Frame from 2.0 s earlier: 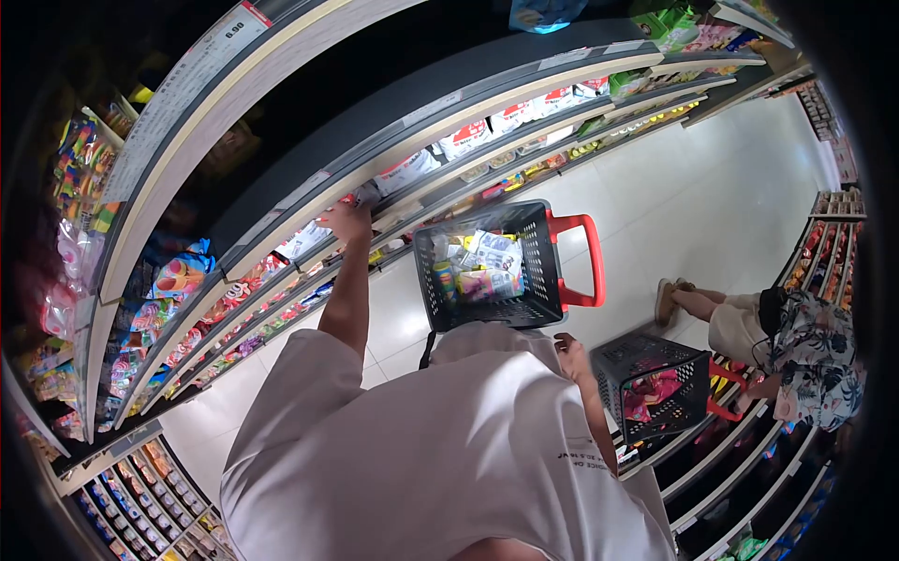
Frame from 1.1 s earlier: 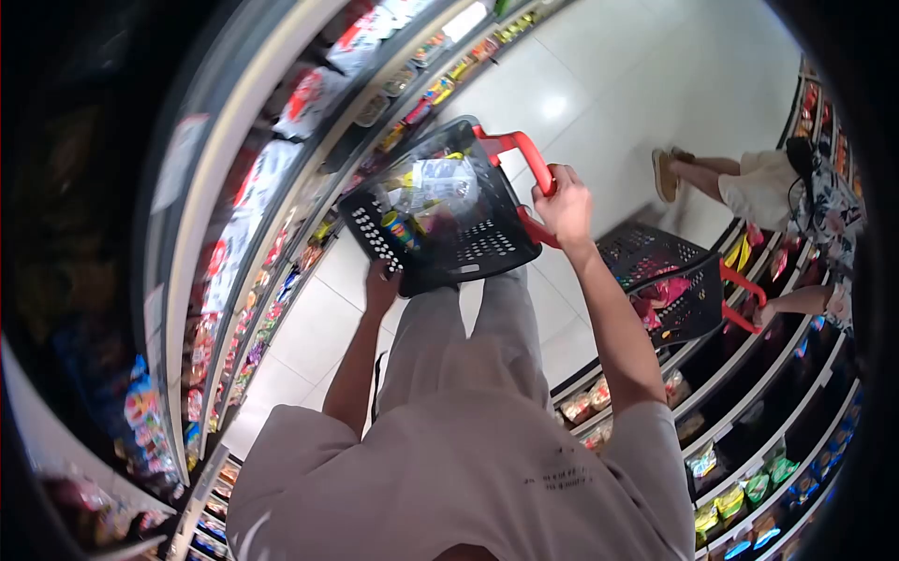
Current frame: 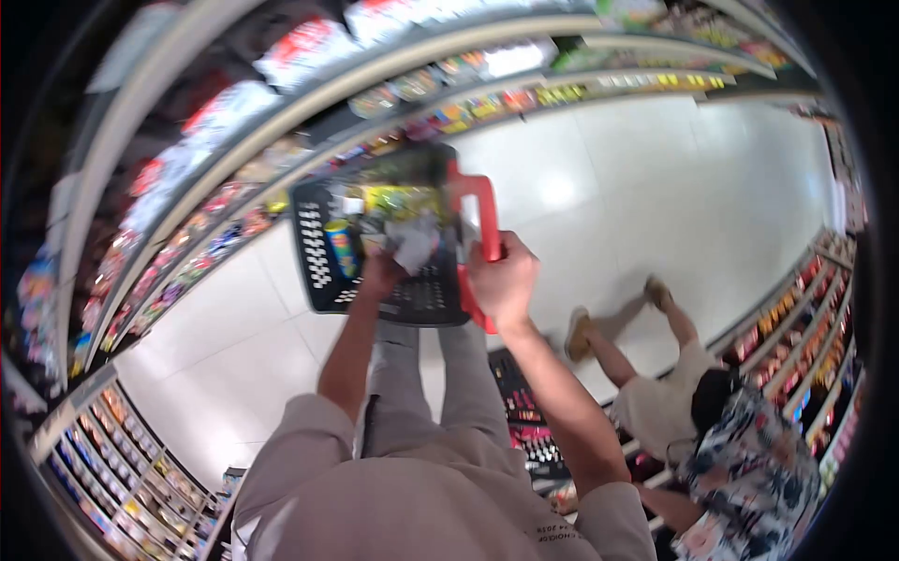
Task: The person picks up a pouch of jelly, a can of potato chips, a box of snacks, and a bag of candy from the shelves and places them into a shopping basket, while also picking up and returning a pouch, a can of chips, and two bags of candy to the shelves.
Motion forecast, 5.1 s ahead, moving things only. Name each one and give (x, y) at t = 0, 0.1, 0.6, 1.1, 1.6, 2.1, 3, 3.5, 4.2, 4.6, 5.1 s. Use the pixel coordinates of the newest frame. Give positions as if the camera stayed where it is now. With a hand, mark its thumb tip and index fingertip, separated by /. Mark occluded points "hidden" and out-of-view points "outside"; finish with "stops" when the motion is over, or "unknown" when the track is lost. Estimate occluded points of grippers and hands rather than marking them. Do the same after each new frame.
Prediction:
black shopping basket with red handle: (382, 236) (380, 240) (340, 241) stops
White Rabbit candy bag: (413, 244) (400, 271) (302, 461) (260, 429) (126, 350) (204, 322) (213, 318) (126, 314) (118, 255) (130, 237) (130, 234)
left hand: (391, 248)/(402, 241) (383, 282)/(392, 269) (340, 449)/(340, 447) (265, 428)/(248, 389) (146, 349)/(148, 312) (140, 236)/(134, 227) (154, 209)/(151, 200) (127, 244)/(116, 236) (151, 235)/(149, 225) (142, 212)/(145, 202) (149, 226)/(146, 217)
right hand: (484, 242)/(491, 241) (482, 241)/(489, 238) (352, 376)/(342, 332) (300, 379)/(290, 354) (154, 345)/(170, 309) (232, 322)/(245, 298) (242, 323)/(260, 306) (160, 322)/(157, 285) (118, 249)/(110, 223) (122, 210)/(129, 188) (119, 198)/(124, 177)

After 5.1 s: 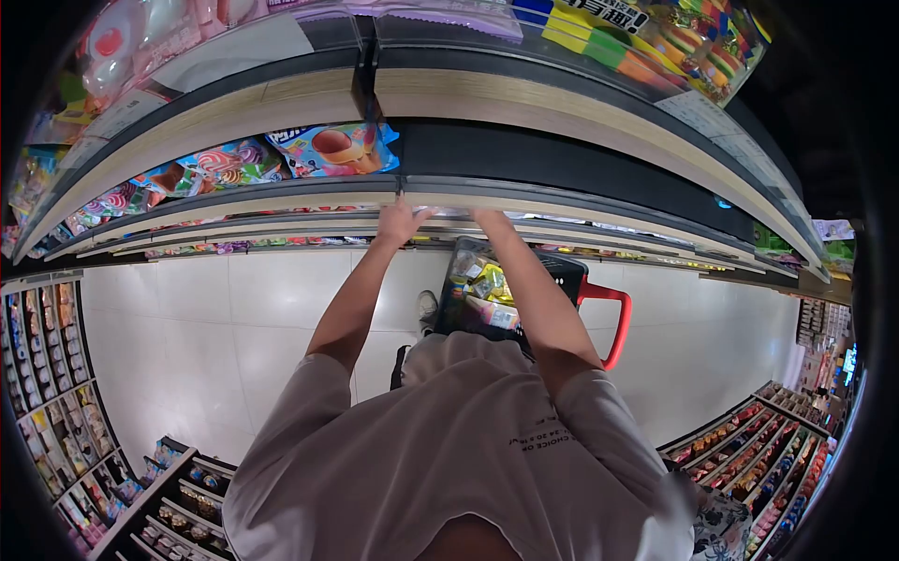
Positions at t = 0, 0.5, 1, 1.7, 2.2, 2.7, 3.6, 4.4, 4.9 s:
black shopping basket with red handle: (511, 295) (511, 295) (511, 295) (529, 314) (554, 311) (552, 317) (557, 314) (549, 326) (563, 332)
White Rabbit candy bag: (441, 215) (494, 200) stops
pink and teal candy pouch: (492, 313) (492, 313) (492, 313) (492, 313) (500, 316) (490, 340) (495, 329) (562, 314) (650, 191)
left hand: (436, 216)/(401, 194) (434, 215)/(409, 190) (459, 213)/(447, 185) (484, 228)/(464, 206) (512, 330)/(511, 311) (484, 344)/(480, 341) (493, 337)/(491, 334) (524, 336)/(517, 295) (611, 170)/(612, 159)
right hand: (455, 180)/(463, 167) (524, 322)/(525, 316) (550, 389)/(550, 387) (609, 340)/(615, 334) (611, 343)/(614, 339) (613, 348)/(615, 345) (613, 355)/(614, 352) (615, 355)/(620, 354) (632, 369)/(637, 369)

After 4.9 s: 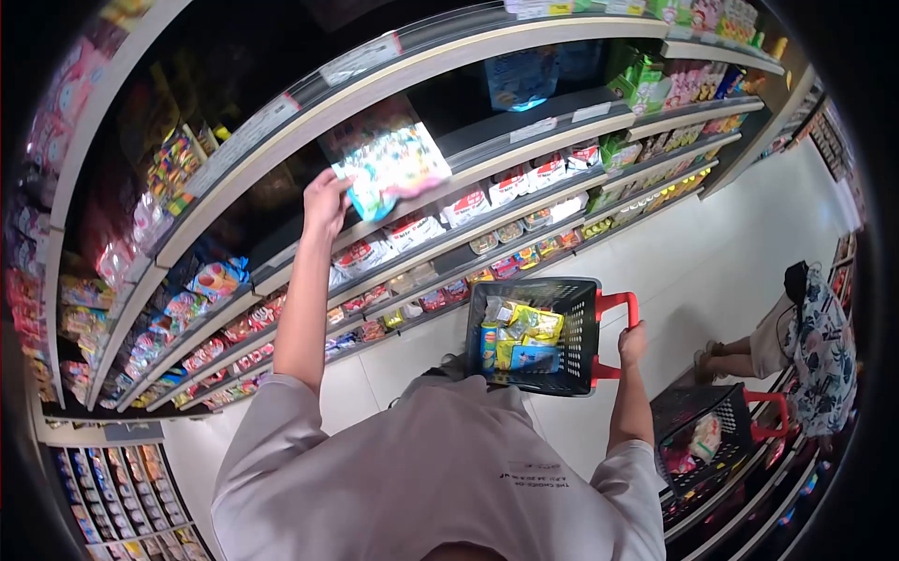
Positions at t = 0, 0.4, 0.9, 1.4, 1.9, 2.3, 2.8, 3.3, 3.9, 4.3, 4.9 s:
black shopping basket with red handle: (534, 334) (541, 328) (537, 329) (551, 321) (536, 328) stops
pink and teal candy pouch: (386, 158) (421, 83) (442, 88) stops
blue jelly pouch: (532, 359) (532, 359) (532, 359) (532, 359) (532, 359) (531, 347) (521, 313) (628, 277) (590, 271) (586, 266) (500, 225)
left hand: (349, 175)/(351, 166) (390, 87)/(385, 77) (407, 123)/(394, 117) (431, 183)/(408, 152) (388, 173)/(371, 162) (349, 176)/(350, 170) (402, 177)/(388, 164) (434, 178)/(413, 152) (566, 357)/(567, 293) (545, 326)/(553, 289) (465, 251)/(477, 247)
right hand: (629, 329)/(637, 327) (630, 329)/(634, 328) (617, 331)/(618, 328) (619, 326)/(627, 326) (527, 369)/(530, 362) (535, 361)/(538, 359) (541, 340)/(546, 335) (599, 320)/(595, 306) (564, 339)/(562, 317) (557, 299)/(589, 263) (535, 243)/(535, 242)

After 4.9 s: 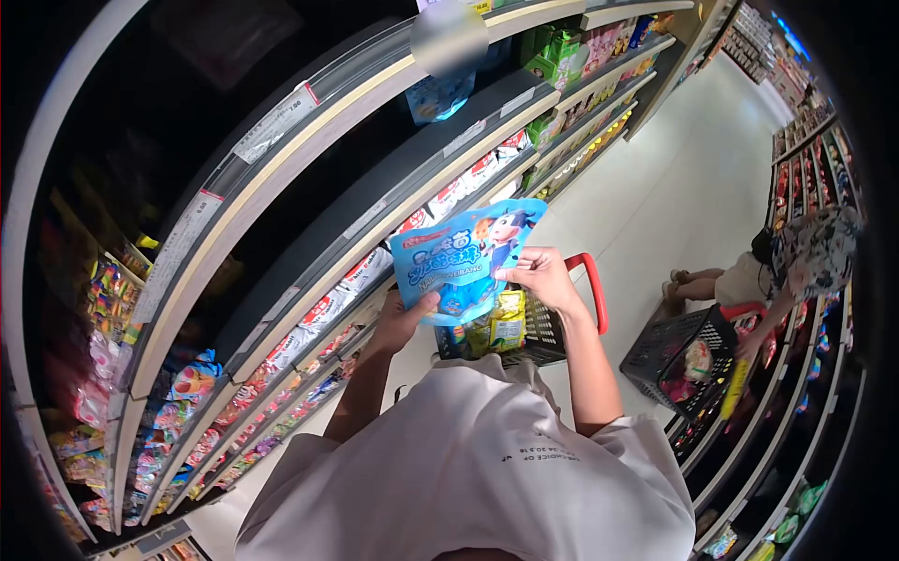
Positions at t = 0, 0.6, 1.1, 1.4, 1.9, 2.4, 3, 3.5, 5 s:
blue jelly pouch: (461, 261) (517, 60) (496, 57) (504, 56) stops
light blue chip can with yellow lid: (465, 335) (465, 335) (465, 335) (465, 335) (465, 335) (465, 335) (465, 340) (477, 371) (691, 301)
left hand: (432, 294)/(441, 284) (460, 368)/(458, 357) (465, 378)/(460, 370) unknown
right hand: (498, 268)/(498, 267) (552, 53)/(556, 53) (521, 60)/(533, 53) (553, 99)/(556, 83) (586, 268)/(593, 251) (586, 267)/(586, 271) (583, 263)/(583, 265) (565, 267)/(567, 270) (694, 313)/(692, 307)

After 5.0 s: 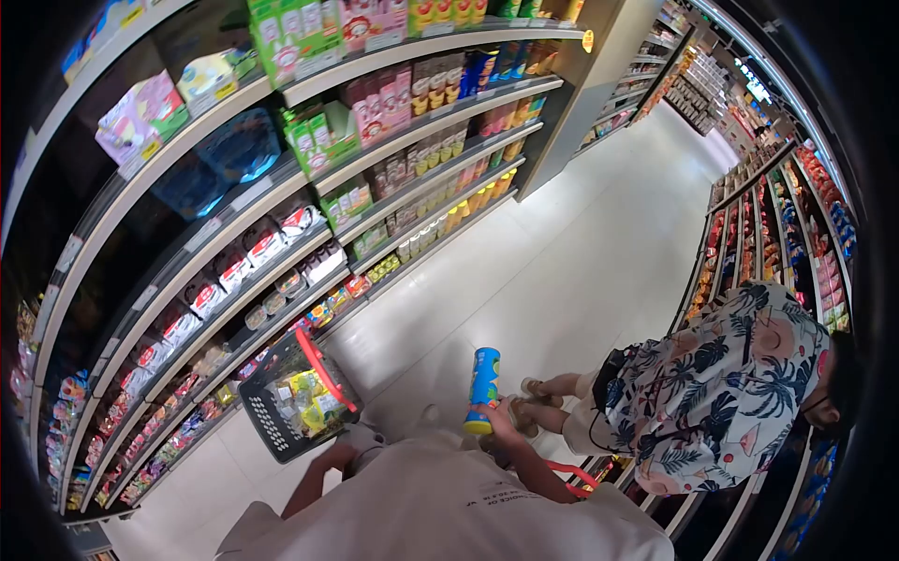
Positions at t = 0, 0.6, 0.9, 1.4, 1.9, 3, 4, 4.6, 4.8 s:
black shopping basket with red handle: (298, 398) (311, 376) (328, 364) (371, 302) (413, 278) (422, 270) (423, 281) (434, 267) (436, 265)
light blue chip can with yellow lid: (483, 390) (493, 276) (531, 172) (529, 58) (523, 56) (520, 58) stops
left hand: (354, 454)/(352, 455) (328, 345)/(333, 354) (338, 338)/(344, 344) (404, 287)/(406, 291) (450, 258)/(453, 266) (469, 238)/(471, 250) (464, 248)/(465, 260) (469, 237)/(475, 244) (470, 234)/(476, 240)
right hand: (474, 407)/(489, 396) (508, 282)/(518, 278) (547, 171)/(561, 170) (540, 50)/(558, 54) (522, 49)/(533, 44) (524, 59)/(527, 45) (509, 54)/(504, 44) (507, 55)/(504, 52) (513, 54)/(512, 51)

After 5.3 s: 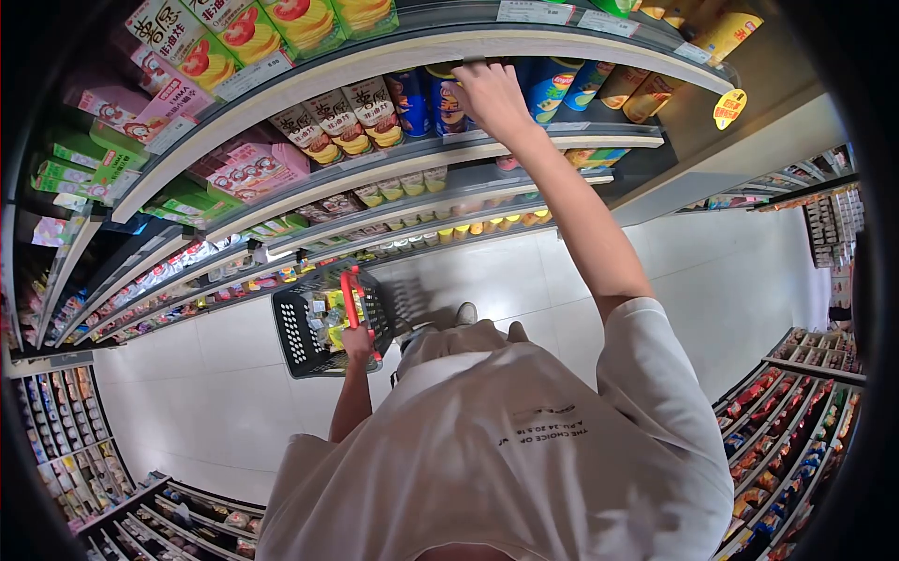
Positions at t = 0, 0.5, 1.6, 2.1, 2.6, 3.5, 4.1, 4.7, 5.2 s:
black shopping basket with red handle: (330, 325) (330, 323) (333, 321) (335, 321) (332, 321) (327, 318) (308, 325) (294, 328) (286, 325)
left hand: (365, 320)/(365, 332) (366, 320)/(365, 330) (364, 321)/(364, 332) (364, 320)/(365, 331) (364, 321)/(364, 329) (365, 320)/(365, 330) (365, 317)/(365, 325) (385, 320)/(384, 316) (368, 322)/(367, 319)
right hand: (452, 89)/(458, 74) (453, 92)/(460, 79) (492, 72)/(507, 78) (494, 98)/(509, 72) (551, 371)/(553, 366) (513, 301)/(512, 295) (406, 309)/(406, 299) (337, 296)/(333, 283) (328, 304)/(322, 297)

